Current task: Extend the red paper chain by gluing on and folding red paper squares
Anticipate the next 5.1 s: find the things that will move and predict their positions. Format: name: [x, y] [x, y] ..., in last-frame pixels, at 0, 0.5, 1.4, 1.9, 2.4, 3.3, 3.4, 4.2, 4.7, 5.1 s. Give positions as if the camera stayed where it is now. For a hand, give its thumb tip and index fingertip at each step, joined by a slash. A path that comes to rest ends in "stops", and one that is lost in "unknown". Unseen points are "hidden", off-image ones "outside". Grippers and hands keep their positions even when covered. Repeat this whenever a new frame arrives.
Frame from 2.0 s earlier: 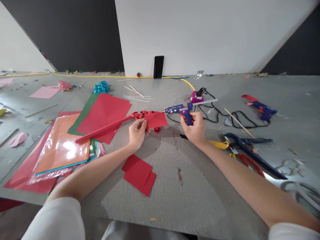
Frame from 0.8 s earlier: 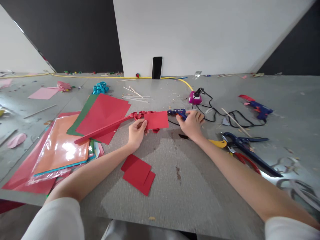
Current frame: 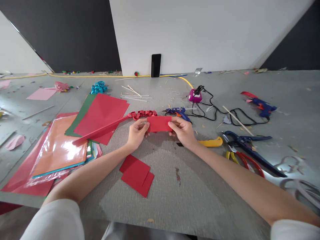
small red paper square: [159, 124] [161, 126] [161, 125] [164, 129] [165, 128] [164, 128] stops
left hand: [151, 122]/[150, 121] [151, 123]/[151, 122] [153, 126]/[151, 125] [156, 129]/[155, 125] [157, 130]/[157, 128] [159, 133]/[157, 130] [158, 132]/[157, 130] [157, 130]/[155, 131] [156, 129]/[153, 132] [156, 129]/[153, 133]
right hand: [168, 123]/[166, 122] [170, 123]/[167, 122] [166, 133]/[164, 119] [162, 140]/[162, 122] [162, 135]/[162, 126] [164, 131]/[162, 127] [165, 130]/[163, 127] [164, 128]/[162, 128] stops

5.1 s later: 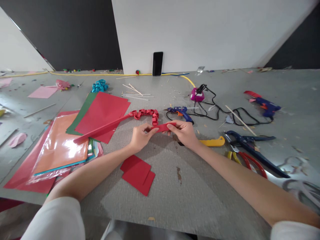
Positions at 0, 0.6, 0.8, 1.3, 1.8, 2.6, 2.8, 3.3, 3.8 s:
left hand: [158, 128]/[154, 132] [155, 126]/[154, 132] [155, 126]/[155, 129] [156, 127]/[156, 128] [158, 128]/[157, 128] [157, 128]/[158, 131] [156, 128]/[157, 129] [160, 130]/[159, 132] [162, 131]/[159, 138]
right hand: [167, 125]/[164, 126] [168, 124]/[164, 126] [168, 123]/[164, 127] [169, 123]/[167, 128] [169, 123]/[166, 129] [170, 123]/[169, 126] [170, 123]/[168, 124] [166, 126]/[167, 130] [165, 129]/[167, 138]

